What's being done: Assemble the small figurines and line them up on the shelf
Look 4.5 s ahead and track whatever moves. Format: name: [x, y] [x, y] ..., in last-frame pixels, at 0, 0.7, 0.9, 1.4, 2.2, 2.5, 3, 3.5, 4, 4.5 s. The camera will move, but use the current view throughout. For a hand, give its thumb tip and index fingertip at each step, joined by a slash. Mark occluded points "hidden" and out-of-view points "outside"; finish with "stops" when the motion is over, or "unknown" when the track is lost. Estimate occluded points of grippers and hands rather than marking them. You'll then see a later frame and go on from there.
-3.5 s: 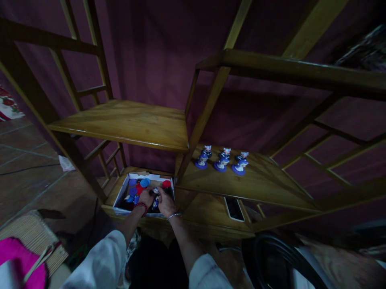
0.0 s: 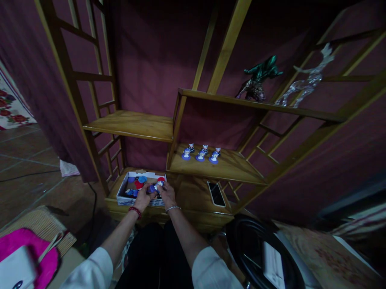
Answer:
small white and purple figurine with round base: [157, 186] [158, 190] [158, 190] [161, 190] [161, 191] [161, 191] stops
left hand: [155, 193]/[154, 185] [158, 198]/[155, 187] [159, 198]/[155, 187] [161, 198]/[158, 186] [160, 200]/[157, 186] [158, 200]/[157, 186] [158, 202]/[158, 189] [158, 202]/[158, 190] [157, 202]/[158, 190] [157, 201]/[157, 193]
right hand: [158, 185]/[158, 183] [160, 189]/[160, 185] [160, 189]/[161, 184] [163, 191]/[163, 184] [163, 191]/[164, 185] [163, 191]/[163, 185] [162, 192]/[163, 186] [162, 193]/[162, 186] [161, 194]/[161, 186] [160, 195]/[158, 187]

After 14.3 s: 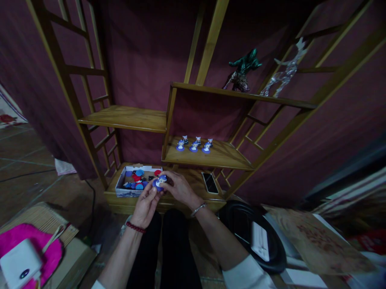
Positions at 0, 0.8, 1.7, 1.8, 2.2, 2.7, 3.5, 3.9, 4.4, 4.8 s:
small white and purple figurine with round base: [160, 182] [161, 183] [163, 183] [163, 183] [164, 182] [167, 178] [173, 177] [174, 176] [167, 175] [173, 176]
left hand: [157, 187]/[157, 179] [157, 186]/[158, 180] [160, 188]/[159, 180] [160, 188]/[159, 180] [160, 187]/[160, 179] [163, 185]/[163, 178] [171, 183]/[169, 175] [172, 183]/[170, 175] [165, 181]/[162, 176] [173, 181]/[169, 178]
right hand: [162, 185]/[158, 178] [162, 185]/[160, 178] [165, 186]/[163, 179] [164, 186]/[163, 179] [166, 185]/[163, 177] [169, 182]/[167, 174] [174, 179]/[173, 175] [175, 180]/[174, 176] [166, 177]/[166, 177] [172, 177]/[172, 177]

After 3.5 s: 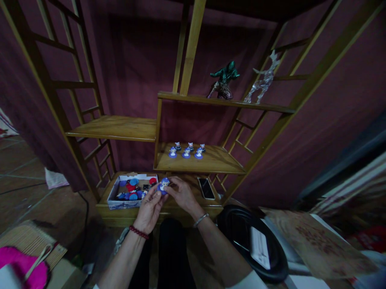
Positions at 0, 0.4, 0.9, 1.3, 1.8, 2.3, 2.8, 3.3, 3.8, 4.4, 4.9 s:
small white and purple figurine with round base: [163, 185] [165, 185] [157, 183] [164, 184] [171, 183] [172, 182] [169, 183] [169, 185] [167, 190] [168, 190] [172, 183]
left hand: [161, 192]/[160, 184] [163, 192]/[161, 184] [155, 190]/[153, 185] [163, 190]/[161, 187] [172, 187]/[167, 185] [172, 188]/[168, 183] [169, 191]/[164, 185] [168, 193]/[163, 187] [166, 197]/[163, 191] [164, 197]/[163, 193] [167, 189]/[166, 186]
right hand: [165, 188]/[164, 183] [166, 188]/[164, 185] [157, 186]/[156, 186] [164, 186]/[163, 186] [171, 185]/[171, 186] [171, 184]/[172, 185] [168, 186]/[169, 187] [168, 188]/[167, 186] [167, 191]/[167, 190] [167, 192]/[168, 192] [171, 185]/[170, 184]

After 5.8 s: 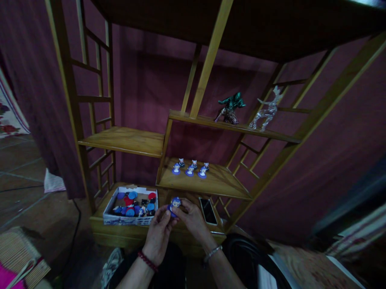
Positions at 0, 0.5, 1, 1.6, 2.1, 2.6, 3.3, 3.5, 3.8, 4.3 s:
small white and purple figurine with round base: [175, 205] [175, 204] [179, 205] [185, 205] [193, 202] [199, 200] [206, 196] [208, 193] [213, 191] [218, 186]
left hand: [172, 212]/[169, 208] [171, 211]/[170, 207] [174, 211]/[173, 208] [181, 211]/[180, 207] [191, 208]/[187, 206] [196, 204]/[191, 201] [202, 199]/[198, 196] [204, 198]/[201, 194] [208, 199]/[210, 193] [213, 198]/[217, 187]
right hand: [174, 206]/[171, 206] [175, 206]/[173, 205] [178, 207]/[176, 205] [184, 207]/[183, 204] [192, 204]/[191, 202] [198, 202]/[197, 200] [205, 197]/[204, 195] unknown

